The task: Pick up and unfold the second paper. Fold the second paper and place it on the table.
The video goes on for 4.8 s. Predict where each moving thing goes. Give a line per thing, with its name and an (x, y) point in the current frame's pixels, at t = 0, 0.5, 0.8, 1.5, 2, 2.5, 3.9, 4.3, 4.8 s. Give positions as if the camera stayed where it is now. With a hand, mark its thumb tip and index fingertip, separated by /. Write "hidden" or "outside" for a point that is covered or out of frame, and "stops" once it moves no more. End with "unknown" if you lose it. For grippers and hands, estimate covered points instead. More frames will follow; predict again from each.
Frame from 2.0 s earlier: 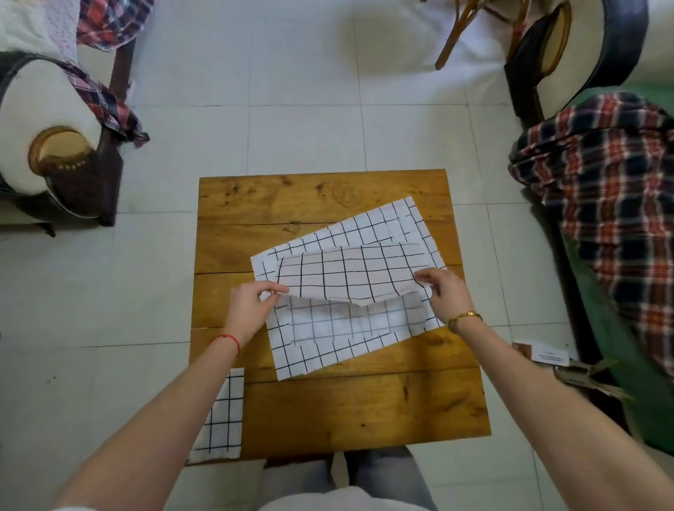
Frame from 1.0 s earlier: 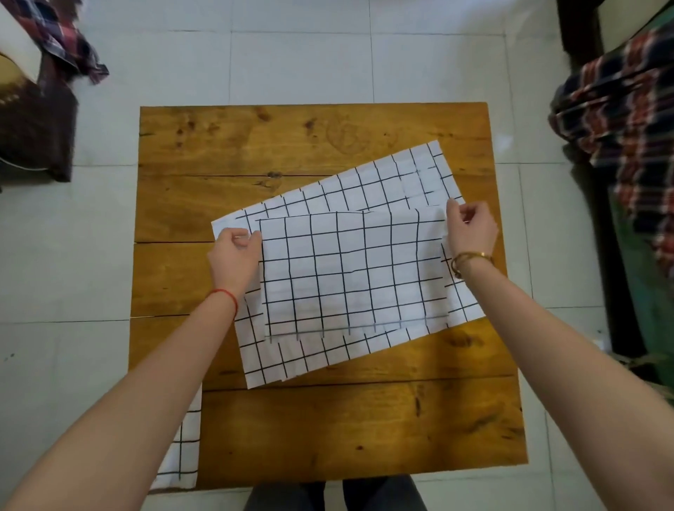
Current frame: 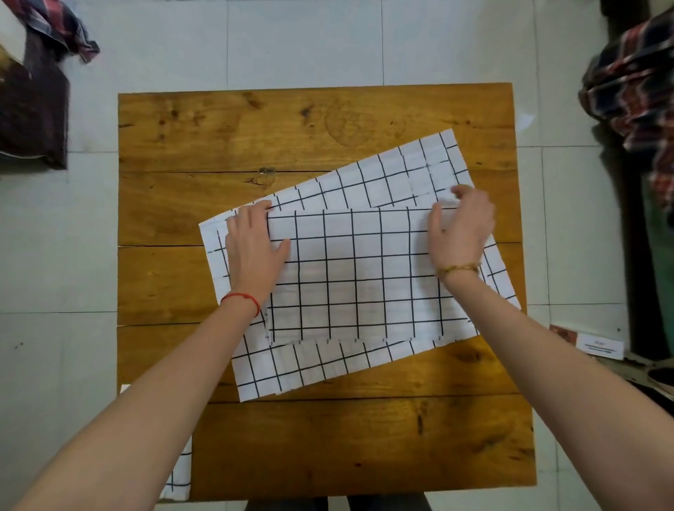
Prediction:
white grid-patterned paper: (363, 275) (364, 274) (364, 274) (364, 274) (366, 272) (324, 286) (347, 284) stops
left hand: (286, 239)/(269, 206) (294, 254)/(289, 212) (296, 253)/(288, 213) (274, 259)/(258, 247) (279, 278)/(264, 282) (254, 287)/(222, 260) (299, 283)/(301, 239) (300, 283)/(302, 235) (301, 285)/(302, 229)
right hand: (440, 200)/(455, 188) (304, 257)/(308, 224) (367, 245)/(372, 216) (418, 247)/(424, 216) (375, 294)/(371, 259) (334, 309)/(332, 270) (393, 265)/(394, 275) (380, 258)/(388, 242) (320, 266)/(317, 231)

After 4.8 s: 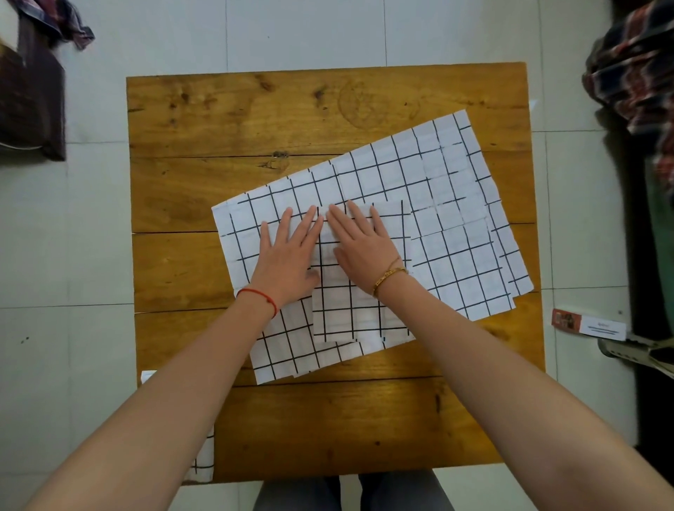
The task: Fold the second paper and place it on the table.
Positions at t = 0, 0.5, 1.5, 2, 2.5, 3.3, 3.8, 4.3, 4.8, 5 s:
white grid-patterned paper: (363, 271) (363, 271) (363, 271) (360, 271) (357, 271) (349, 280) (343, 281) (350, 289) (358, 298) (356, 294)
left hand: (318, 269)/(318, 212) (319, 268)/(319, 214) (305, 347)/(312, 325) (314, 276)/(303, 269) (314, 279)/(305, 264) (311, 275)/(312, 259) (306, 274)/(309, 268) (296, 288)/(288, 285) (302, 286)/(290, 272) (315, 302)/(294, 272)
right hand: (337, 250)/(333, 215) (393, 238)/(397, 207) (367, 253)/(363, 224) (405, 268)/(411, 270) (401, 267)/(408, 268) (379, 270)/(385, 287) (386, 272)/(387, 282) (400, 273)/(407, 272) (408, 261)/(417, 269) (397, 271)/(402, 256)

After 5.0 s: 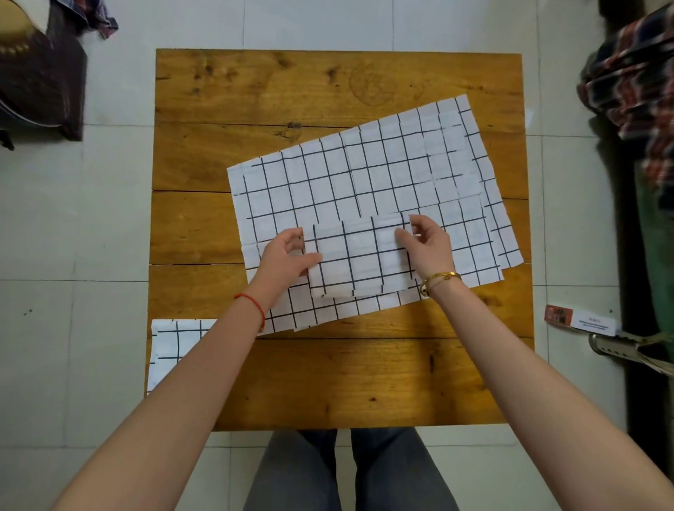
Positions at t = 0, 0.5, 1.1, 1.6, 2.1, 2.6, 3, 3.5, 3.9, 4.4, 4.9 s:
white grid-patterned paper: (360, 255) (350, 258) (358, 253) (367, 254) (369, 259) (378, 260) (367, 261) (359, 261) (331, 270) (271, 343) (259, 373)
left hand: (322, 255)/(303, 230) (317, 256)/(310, 222) (314, 260)/(308, 219) (308, 256)/(304, 219) (331, 267)/(331, 229) (332, 272)/(334, 233) (322, 304)/(324, 276) (325, 289)/(305, 268) (316, 280)/(310, 279) (242, 352)/(239, 349) (226, 385)/(213, 361)
right hand: (399, 230)/(405, 218) (380, 240)/(381, 215) (332, 264)/(325, 229) (362, 260)/(356, 224) (364, 263)/(354, 232) (407, 252)/(408, 233) (369, 227)/(370, 218) (368, 234)/(370, 238) (349, 259)/(351, 260) (298, 332)/(310, 343) (285, 367)/(292, 382)

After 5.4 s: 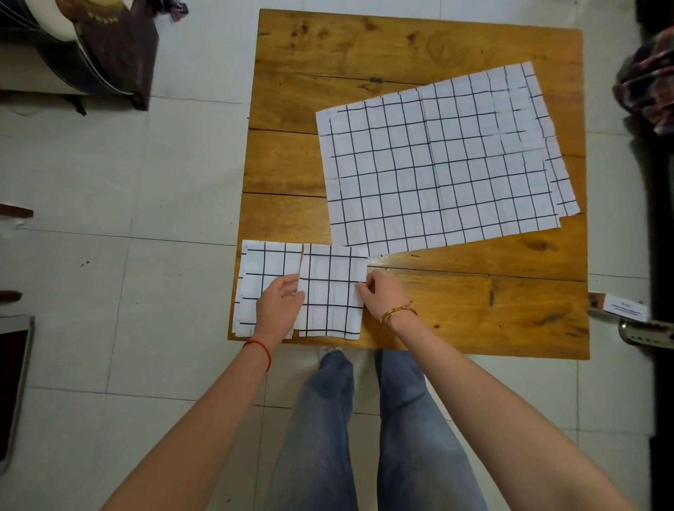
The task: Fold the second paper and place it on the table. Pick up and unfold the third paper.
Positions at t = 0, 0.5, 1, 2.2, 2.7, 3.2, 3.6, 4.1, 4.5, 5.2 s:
white grid-patterned paper: (332, 292) (336, 289) (345, 281) stops
white grid-patterned paper: (437, 164) (437, 164) (455, 143) (471, 116) (472, 108) (483, 96) (505, 75) outside outside outside
white grid-patterned paper: (449, 160) (449, 160) (462, 140) (471, 126) (466, 144) stops
left hand: (300, 291)/(295, 274) (329, 248)/(333, 224) (368, 214)/(374, 190) (357, 154)/(374, 135) (387, 160)/(394, 153) (432, 108)/(429, 116) (457, 40)/(463, 39) outside outside unknown
right hand: (360, 281)/(366, 290) (404, 244)/(407, 219) (445, 212)/(445, 188) (402, 225)/(415, 207) (442, 171)/(442, 169) (495, 119)/(487, 136) (604, 22)/(589, 54) outside outside unknown

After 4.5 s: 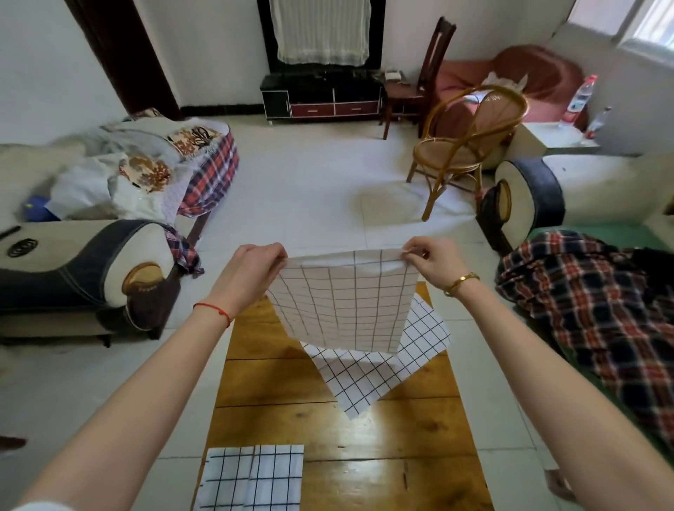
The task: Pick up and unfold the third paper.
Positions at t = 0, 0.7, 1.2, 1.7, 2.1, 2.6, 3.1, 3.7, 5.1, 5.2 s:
white grid-patterned paper: (343, 300) (336, 297) (335, 306) (344, 306) (341, 313) (335, 351) (330, 351) (335, 368) (336, 382) (336, 382)
left hand: (285, 261)/(283, 263) (267, 244)/(269, 241) (257, 254)/(262, 245) (259, 266)/(266, 256) (266, 255)/(272, 249) (278, 274)/(282, 269) (276, 301)/(282, 298) (289, 375)/(293, 372) (298, 376)/(293, 349) (299, 375)/(293, 349)
right hand: (406, 255)/(405, 255) (422, 230)/(416, 231) (426, 237)/(426, 238) (441, 236)/(439, 237) (426, 234)/(424, 235) (398, 262)/(394, 263) (389, 289)/(386, 292) (389, 358)/(384, 362) (308, 368)/(306, 351) (316, 365)/(316, 352)

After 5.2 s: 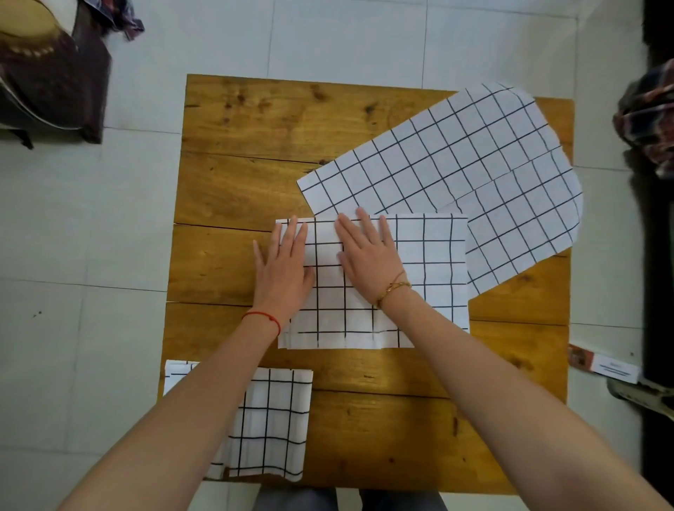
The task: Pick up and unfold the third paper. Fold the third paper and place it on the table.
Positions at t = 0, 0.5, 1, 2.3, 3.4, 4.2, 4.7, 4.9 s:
left hand: (311, 266)/(302, 221) (311, 267)/(303, 222) (291, 292)/(271, 290) (370, 305)/(359, 257) (341, 280)/(336, 226) (339, 284)/(332, 237) (326, 355)/(325, 317) (327, 373)/(324, 338)
right hand: (343, 255)/(343, 227) (445, 244)/(453, 215) (382, 294)/(378, 256) (370, 292)/(373, 262) (352, 267)/(351, 234) (357, 272)/(356, 242) stops

